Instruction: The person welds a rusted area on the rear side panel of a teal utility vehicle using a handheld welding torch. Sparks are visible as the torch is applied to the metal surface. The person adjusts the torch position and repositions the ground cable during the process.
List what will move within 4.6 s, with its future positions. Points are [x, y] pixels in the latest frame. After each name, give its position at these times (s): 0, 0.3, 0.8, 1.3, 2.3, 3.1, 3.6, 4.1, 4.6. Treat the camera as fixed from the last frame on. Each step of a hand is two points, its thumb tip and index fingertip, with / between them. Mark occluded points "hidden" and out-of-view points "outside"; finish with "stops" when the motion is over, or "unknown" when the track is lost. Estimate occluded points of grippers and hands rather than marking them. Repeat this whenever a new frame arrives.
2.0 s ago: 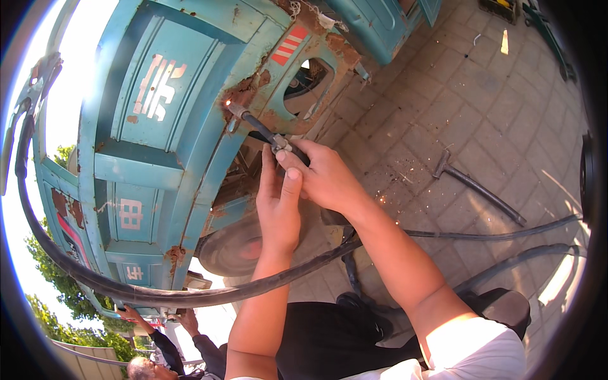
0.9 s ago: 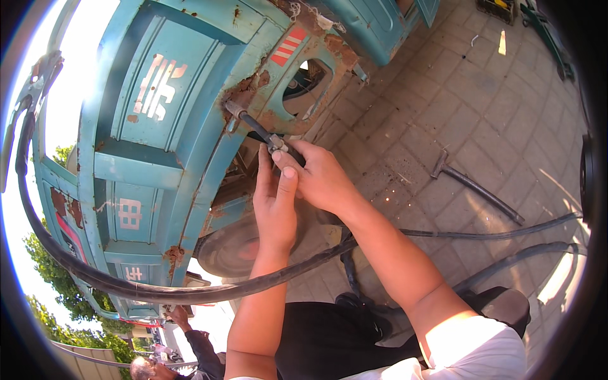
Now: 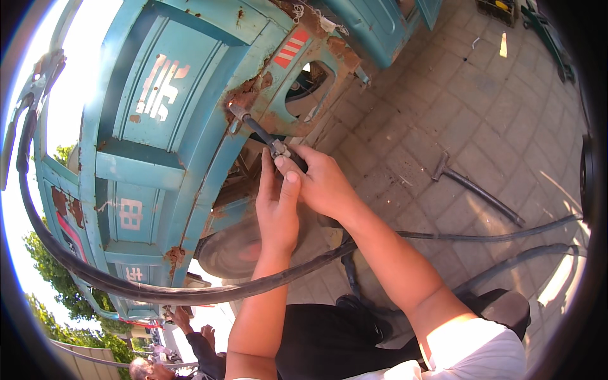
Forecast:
black welding torch: [284, 151] [281, 150] [282, 155] [281, 153] [281, 155] [282, 152] [287, 155] [294, 155] [300, 153]
left hand: [290, 171]/[269, 150] [287, 170]/[266, 148] [290, 173]/[269, 152] [287, 172]/[266, 152] [291, 173]/[267, 153] [289, 170]/[267, 150] [299, 175]/[273, 153] [304, 175]/[281, 151] [281, 147]/[289, 145]
right hand: [280, 159]/[282, 152] [277, 158]/[280, 150] [279, 163]/[281, 148] [277, 162]/[279, 148] [278, 164]/[281, 150] [277, 160]/[280, 148] [284, 164]/[288, 151] [292, 164]/[294, 153] [292, 162]/[302, 151]

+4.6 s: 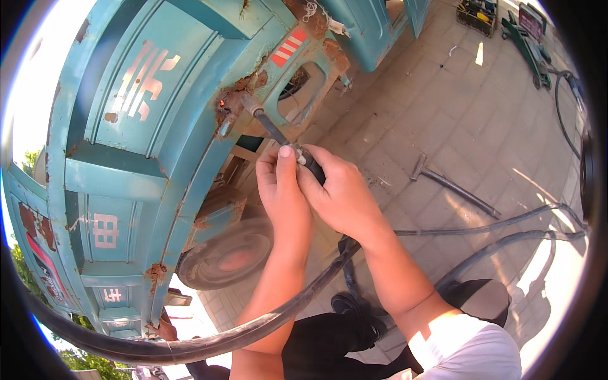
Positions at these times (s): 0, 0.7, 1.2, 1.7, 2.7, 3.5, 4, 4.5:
black welding torch: [301, 156] [319, 129] [308, 134] [278, 165] [306, 162] [310, 147] [315, 139] [310, 135]
left hand: [281, 150]/[286, 147] [297, 107]/[311, 108] [285, 115]/[299, 112] [255, 125]/[280, 127] [278, 118]/[301, 127] [277, 104]/[305, 103] [280, 102]/[310, 107] [270, 96]/[300, 104]
right hand: [297, 166]/[301, 154] [303, 141]/[319, 139] [294, 140]/[307, 131] [260, 162]/[270, 154] [306, 151]/[303, 164] [287, 115]/[292, 144] [296, 117]/[305, 128] [291, 109]/[299, 127]

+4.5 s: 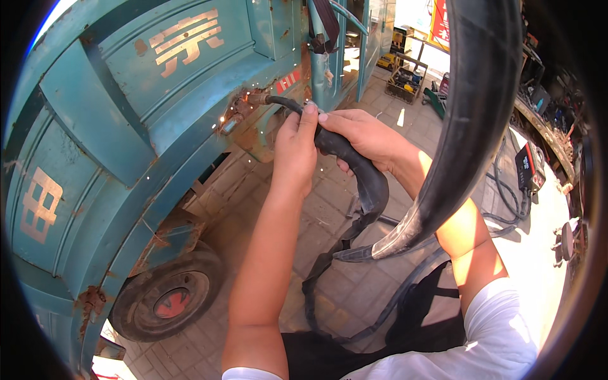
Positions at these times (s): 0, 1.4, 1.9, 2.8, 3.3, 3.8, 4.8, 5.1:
black welding torch: [326, 139] [323, 140] [324, 149] [335, 153] [327, 127] [318, 125] [328, 125] [317, 129]
left hand: [310, 101]/[319, 117] [301, 105]/[313, 112] [308, 113]/[318, 117] [324, 137]/[305, 122] unknown
right hand: [321, 115]/[311, 135] [313, 116]/[307, 134] [317, 126]/[309, 147] [313, 126]/[307, 143] [318, 124]/[316, 147] [312, 125]/[309, 144] [331, 127]/[323, 140] [319, 130]/[313, 141]

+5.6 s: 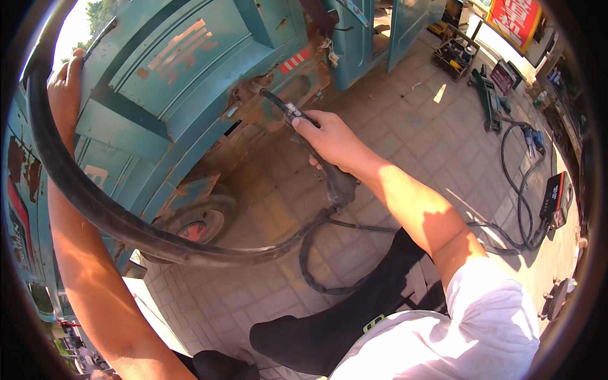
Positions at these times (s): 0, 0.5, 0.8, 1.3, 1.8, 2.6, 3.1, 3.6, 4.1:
black welding torch: [300, 120] [297, 127] [301, 126] [294, 126] [301, 133] [291, 131] [294, 139] [290, 136] [295, 134]
right hand: [293, 119]/[292, 132] [295, 126]/[290, 132] [298, 125]/[293, 130] [287, 127]/[286, 131] [294, 135]/[292, 134] [285, 135]/[286, 135] [289, 144]/[291, 133] [285, 140]/[287, 128] [287, 138]/[287, 133]

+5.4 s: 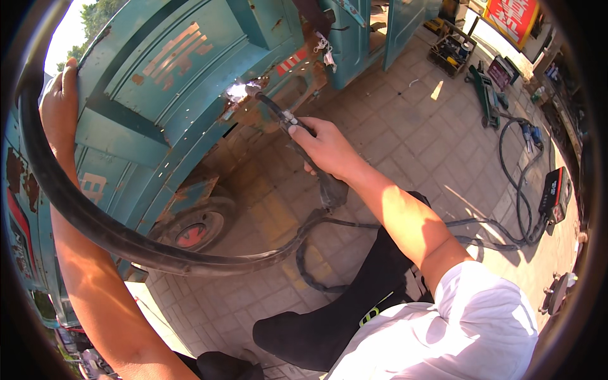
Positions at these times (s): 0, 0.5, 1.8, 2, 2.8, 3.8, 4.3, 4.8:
black welding torch: [296, 125] [301, 127] [301, 120] [299, 117] [300, 116] [321, 132] [320, 117] [327, 118]
left hand: [70, 66]/[64, 69] [69, 64]/[67, 72] [71, 63]/[67, 73] [71, 63]/[67, 73] [72, 63]/[69, 73] [98, 38]/[95, 58] [104, 41]/[99, 59] [105, 40]/[99, 58]
right hand: [289, 127]/[287, 129] [297, 127]/[292, 135] [297, 122]/[294, 130] [294, 117]/[295, 133] [295, 117]/[295, 131] [315, 100]/[312, 110] [312, 101]/[306, 106] [316, 102]/[313, 101]

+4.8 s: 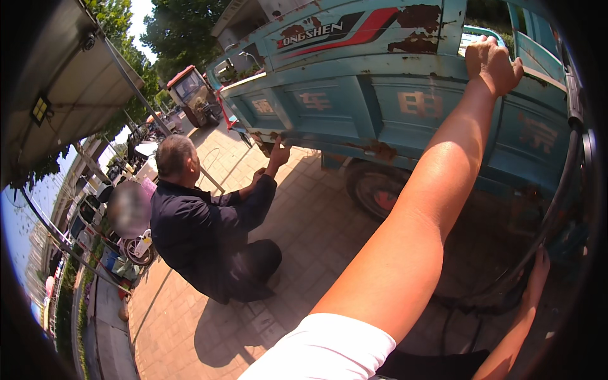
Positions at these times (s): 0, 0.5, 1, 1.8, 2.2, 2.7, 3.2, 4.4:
black welding torch: [533, 261] [526, 266] [534, 253] [535, 243] stops
left hand: [517, 60]/[502, 59] [517, 60]/[500, 56] [486, 32]/[470, 22] [479, 31]/[470, 19] [478, 28]/[471, 18] [478, 30]/[474, 21] [474, 30]/[473, 20] [485, 34]/[475, 24]
right hand: [542, 245]/[538, 242] [539, 248]/[532, 248] [533, 249]/[526, 247] stops

